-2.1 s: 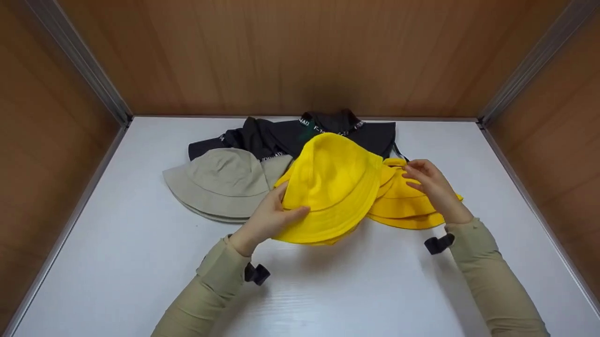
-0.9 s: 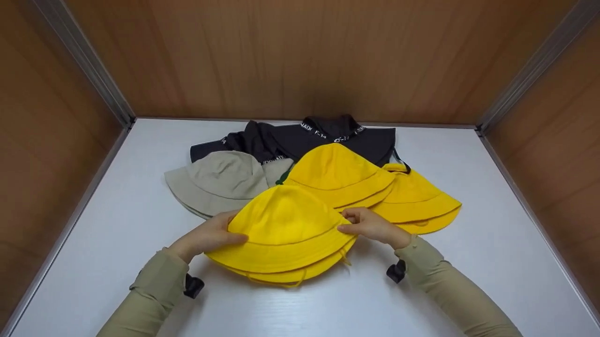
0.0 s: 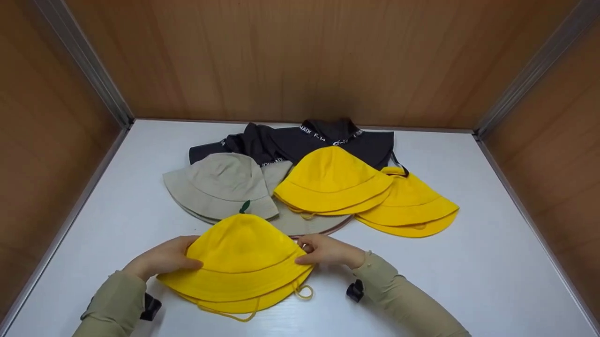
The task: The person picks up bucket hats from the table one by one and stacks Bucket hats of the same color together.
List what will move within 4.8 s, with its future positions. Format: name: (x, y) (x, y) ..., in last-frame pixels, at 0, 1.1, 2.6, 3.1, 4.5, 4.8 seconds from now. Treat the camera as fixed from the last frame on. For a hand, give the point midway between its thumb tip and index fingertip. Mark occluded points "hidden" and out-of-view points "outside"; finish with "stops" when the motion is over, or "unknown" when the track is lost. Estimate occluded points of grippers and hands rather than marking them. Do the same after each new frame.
yellow bucket hat with green sprout: (241, 262) (215, 263) (191, 270) stops
left hand: (202, 255) (170, 257) (275, 224) (288, 220) (289, 224) (281, 221)
right hand: (294, 258) (266, 263) (356, 212) (386, 184) (361, 184) (364, 181)

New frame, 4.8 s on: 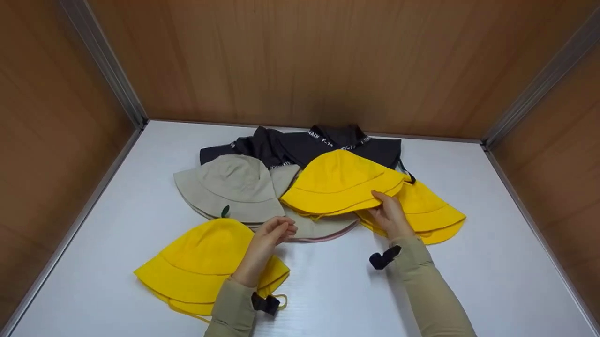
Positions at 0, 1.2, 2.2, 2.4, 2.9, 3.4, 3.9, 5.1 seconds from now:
yellow bucket hat with green sprout: (342, 183) (332, 207) (316, 226) (320, 232) (324, 240) (321, 244) (292, 237) (216, 256)
left hand: (287, 223) (295, 221) (295, 224) (299, 229) (300, 233) (288, 239) (247, 235) (165, 241)
right hand: (371, 187) (366, 196) (369, 206) (363, 201) (347, 218) (359, 225) (346, 228) (274, 258)

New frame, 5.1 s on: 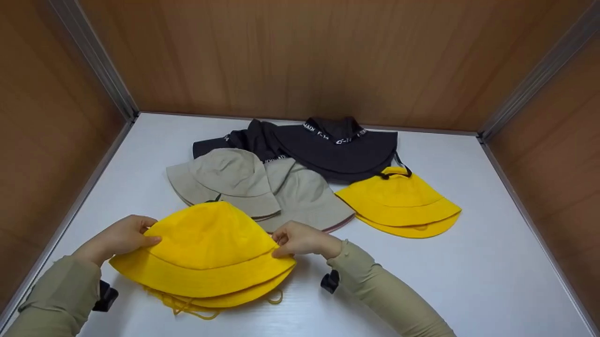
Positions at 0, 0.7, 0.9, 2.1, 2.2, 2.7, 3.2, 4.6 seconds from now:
left hand: (158, 237) (157, 242) (155, 242) (162, 235) (166, 231) (222, 234) (281, 230) (302, 228)
right hand: (269, 253) (268, 263) (268, 265) (275, 256) (280, 250) (310, 241) (344, 227) (459, 211)

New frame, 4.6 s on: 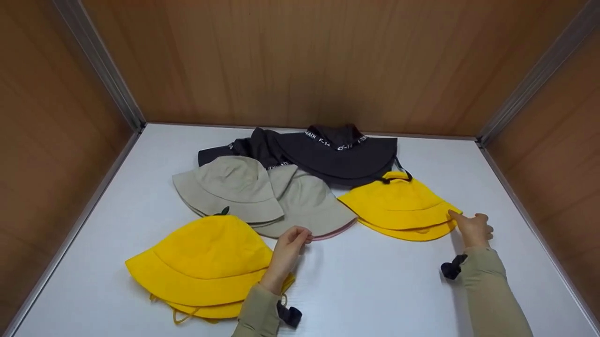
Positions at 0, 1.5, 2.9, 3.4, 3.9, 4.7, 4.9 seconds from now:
yellow bucket hat with green sprout: (400, 206) (404, 204) (427, 192) (390, 213) (374, 221) (350, 230) (345, 239)
left hand: (305, 232) (307, 234) (309, 221) (325, 219) (330, 235) (319, 243) (315, 249)
right hand: (460, 214) (432, 207) (461, 191) unknown

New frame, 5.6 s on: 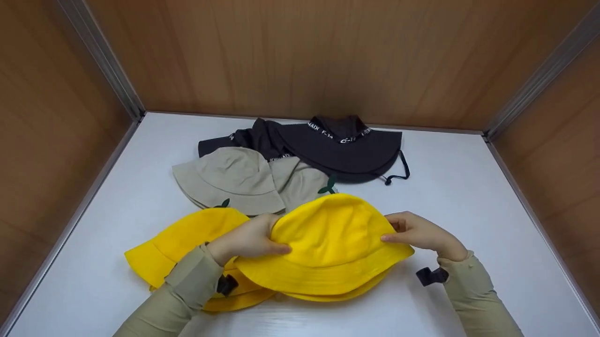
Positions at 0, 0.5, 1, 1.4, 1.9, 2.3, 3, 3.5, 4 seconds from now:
yellow bucket hat with green sprout: (328, 246) (294, 246) (232, 256) (208, 260) stops
left hand: (288, 244) (248, 237) (192, 240) (168, 236) (167, 236) (163, 237) (163, 242) (162, 237) (196, 217)
right hand: (372, 237) (339, 240) (281, 247) (252, 258) (252, 257) (254, 249) (263, 256) (272, 251) (322, 230)

